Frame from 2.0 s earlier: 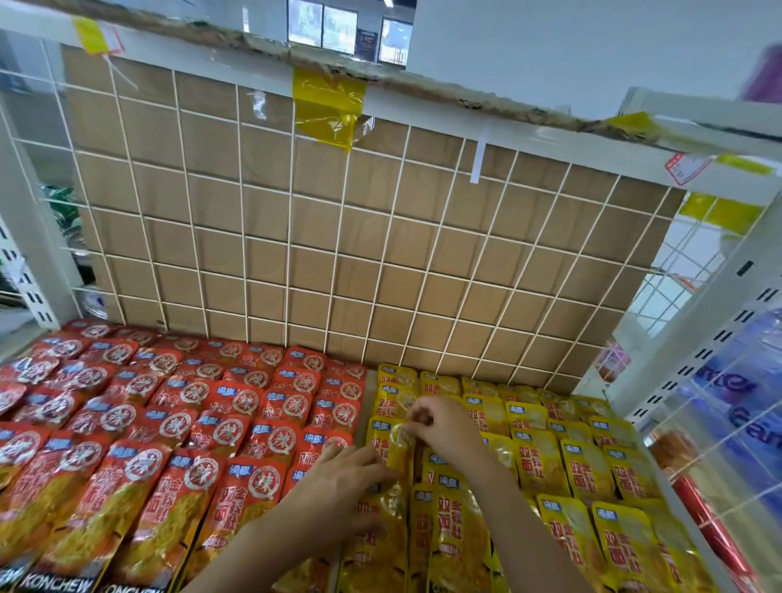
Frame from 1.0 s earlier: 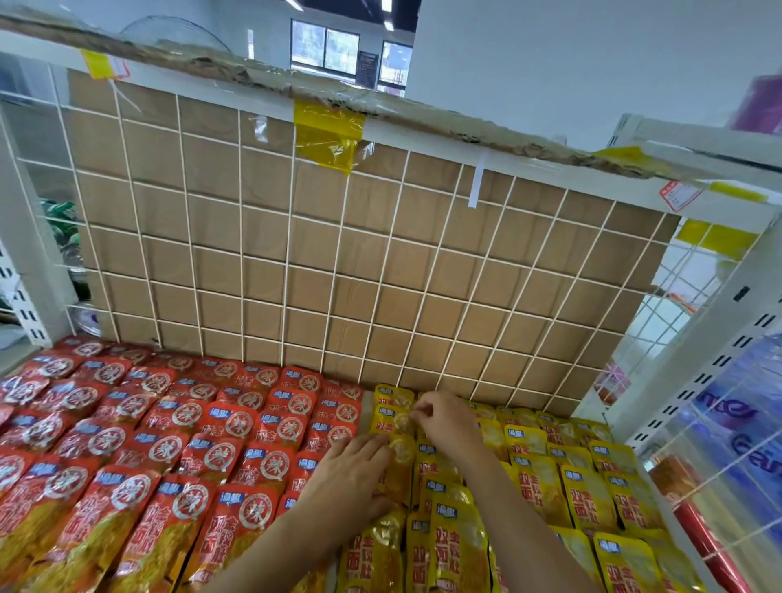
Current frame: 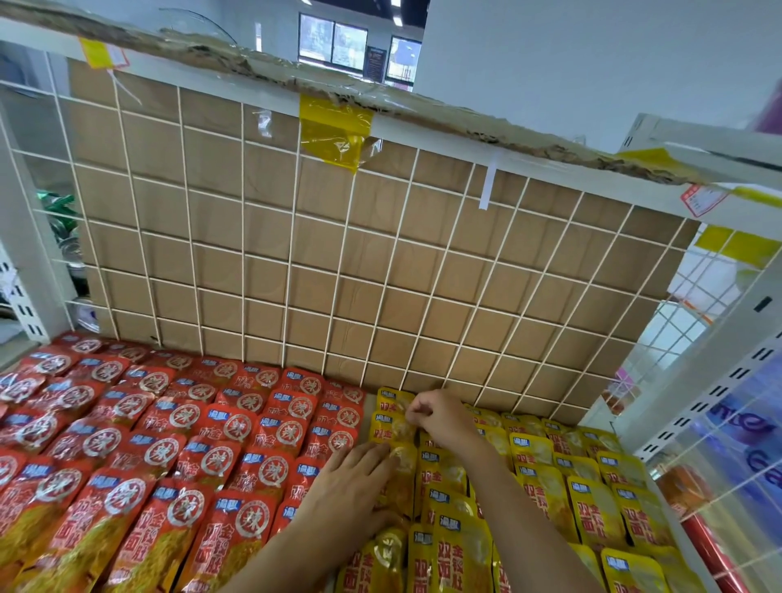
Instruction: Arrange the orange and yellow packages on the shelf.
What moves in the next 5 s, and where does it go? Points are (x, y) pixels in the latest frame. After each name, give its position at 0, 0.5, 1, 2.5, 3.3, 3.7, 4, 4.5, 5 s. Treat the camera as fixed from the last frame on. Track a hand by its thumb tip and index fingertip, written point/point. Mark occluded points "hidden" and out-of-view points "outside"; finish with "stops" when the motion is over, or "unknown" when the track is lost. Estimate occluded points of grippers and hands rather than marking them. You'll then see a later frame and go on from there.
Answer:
yellow snack packet: (463, 561) (463, 561) (463, 561) (463, 561) (463, 561) (463, 561) (463, 561) (463, 561) (459, 582)
yellow snack packet: (374, 565) (374, 565) (370, 585) (376, 557) (382, 554) (384, 552) (385, 548) (387, 548) (385, 492)
left hand: (412, 505)/(407, 446) (402, 491)/(403, 436) (396, 570)/(398, 492) (384, 563)/(388, 510) outside/(396, 531) (404, 547)/(399, 513) (403, 534)/(391, 513) (402, 530)/(383, 529) outside/(462, 486)
right hand: (406, 414)/(404, 420) (406, 414)/(404, 417) (416, 436)/(414, 438) (407, 433)/(412, 436) (406, 434)/(410, 437) (407, 434)/(411, 439) (407, 434)/(410, 438) (407, 434)/(410, 438) (473, 486)/(474, 464)

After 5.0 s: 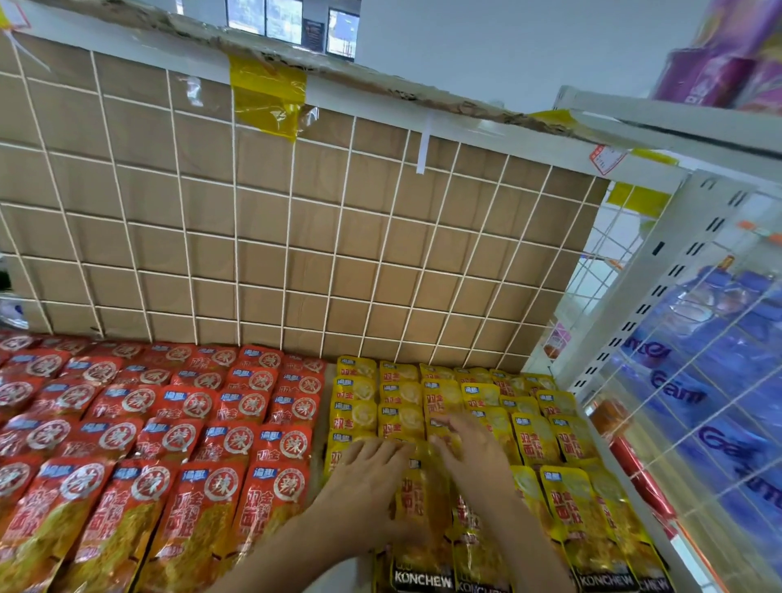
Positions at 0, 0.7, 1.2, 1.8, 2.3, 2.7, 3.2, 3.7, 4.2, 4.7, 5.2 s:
yellow snack packet: (422, 514) (391, 510) (340, 537) (347, 542) (348, 535) stops
left hand: (430, 523)/(419, 431) (370, 451)/(397, 431) (333, 490)/(350, 463) (362, 567)/(348, 521) (358, 565)/(352, 515) (362, 575)/(357, 518) (361, 570)/(354, 523) (364, 565)/(357, 525) (367, 576)/(360, 506) (374, 575)/(379, 496) (412, 555)/(409, 502)
right hand: (428, 430)/(429, 412) (405, 437)/(399, 435) (365, 450)/(363, 419) (366, 433)/(368, 422) (369, 422)/(372, 427) (368, 423)/(371, 430) (365, 428)/(369, 433) (367, 429)/(373, 434) (393, 456)/(401, 455) (401, 461)/(413, 467) (410, 442)/(412, 442)

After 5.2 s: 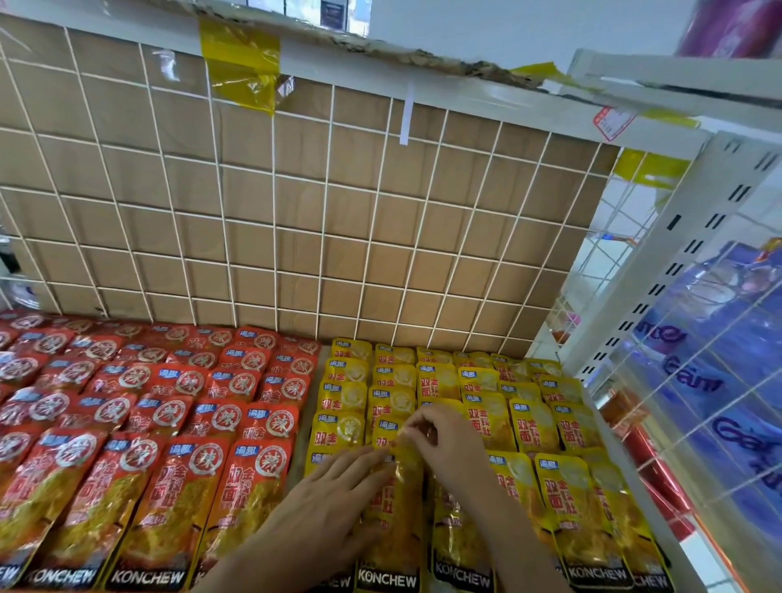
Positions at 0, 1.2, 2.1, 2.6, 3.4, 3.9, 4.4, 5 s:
left hand: (391, 537)/(395, 485) (409, 551)/(399, 475) (423, 473)/(397, 438) (423, 471)/(399, 444) (437, 466)/(428, 395) (361, 385)/(346, 343) (361, 384)/(346, 345) (364, 369)/(344, 343)
right hand: (398, 425)/(401, 426) (398, 410)/(403, 412) (398, 383)/(409, 385) (400, 381)/(410, 383) (392, 357)/(398, 365) (384, 368)/(393, 344) (389, 384)/(399, 348) (386, 376)/(399, 346)

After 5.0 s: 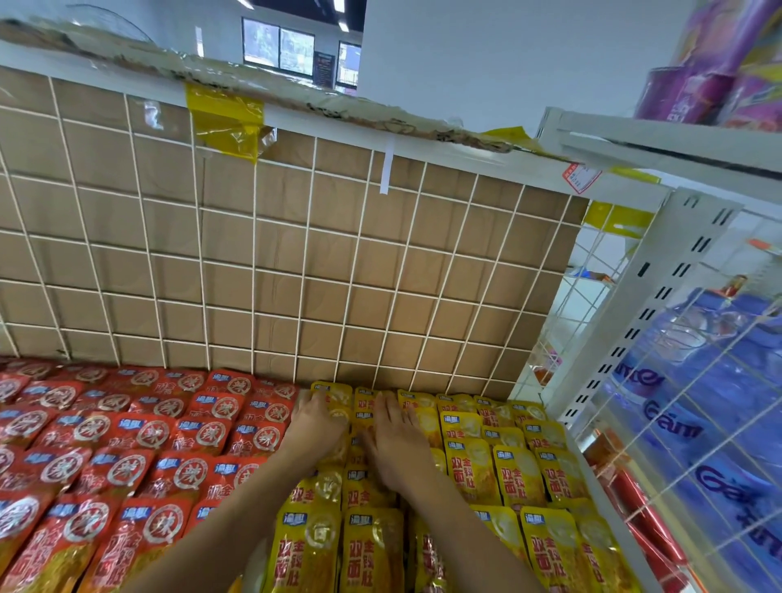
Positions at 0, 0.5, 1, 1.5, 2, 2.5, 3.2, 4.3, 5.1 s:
yellow snack packet: (431, 560) (431, 560) (431, 560) (431, 560) (431, 560) (431, 560) (431, 560) (431, 560) (442, 586)
left hand: (343, 415)/(323, 386) (358, 417)/(347, 375) (422, 461)/(408, 416) (428, 466)/(411, 414) (433, 493)/(433, 437) (427, 471)/(427, 431) (414, 468)/(425, 429) (405, 491)/(409, 476) (422, 519)/(420, 475)
right hand: (364, 425)/(379, 390) (407, 401)/(417, 376) (418, 412)/(418, 402) (422, 413)/(426, 416) (421, 412)/(426, 417) (421, 409)/(424, 414) (430, 402)/(431, 403) (426, 436)/(429, 435) (434, 521)/(437, 494)

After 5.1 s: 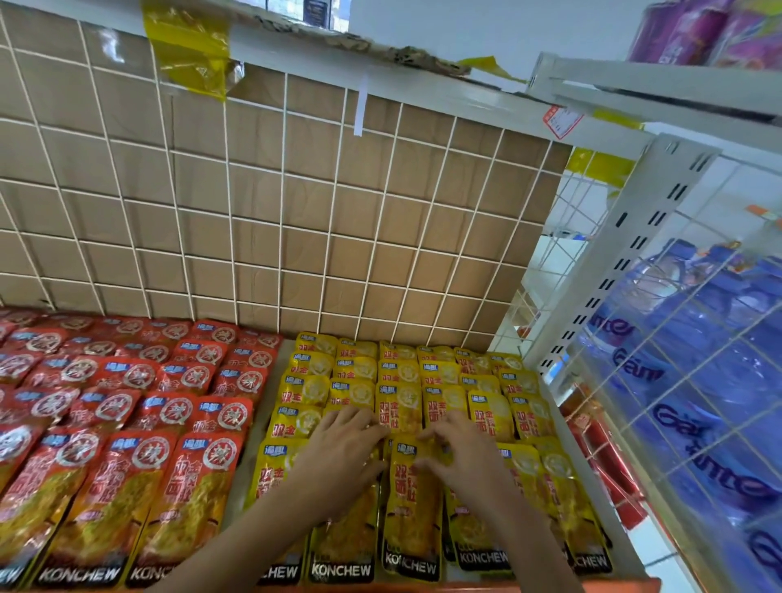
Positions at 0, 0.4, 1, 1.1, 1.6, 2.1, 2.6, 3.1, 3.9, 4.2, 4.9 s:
yellow snack packet: hidden (387, 504) (390, 478) (391, 474) (400, 426) (401, 424) (401, 424) (401, 424) (401, 424) (401, 424) hidden
yellow snack packet: (474, 520) (474, 520) (474, 520) (474, 520) (474, 520) (474, 520) (474, 520) (474, 520) (467, 507) (461, 507) (473, 504)
left hand: (396, 451)/(396, 414) (392, 443)/(390, 420) (398, 416)/(396, 412) (395, 406)/(394, 404) (390, 396)/(388, 390) (393, 454)/(396, 387) (391, 455)/(395, 389) (401, 449)/(399, 387) (436, 506)/(423, 414) (434, 512)/(425, 414) (446, 503)/(426, 405)
right hand: (407, 453)/(411, 431) (418, 449)/(420, 441) (426, 437)/(422, 434) (426, 434)/(424, 428) (417, 422)/(411, 417) (408, 427)/(404, 423) (396, 431)/(394, 424) (407, 426)/(408, 412) (446, 470)/(451, 440) (448, 470)/(451, 435) (450, 418)/(451, 395)

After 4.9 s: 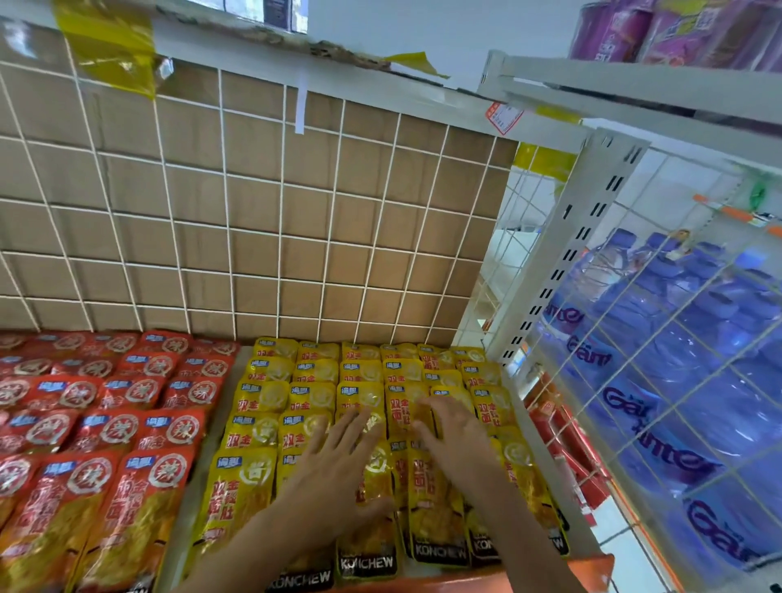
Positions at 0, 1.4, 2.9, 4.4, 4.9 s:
left hand: (404, 501)/(386, 404) (402, 476)/(374, 436) (399, 442)/(376, 438) (414, 407)/(396, 357) (391, 394)/(369, 353)
right hand: (412, 416)/(413, 393) (373, 377)/(376, 381) (377, 369)/(377, 369) (407, 390)/(414, 381) (408, 383)/(412, 381)

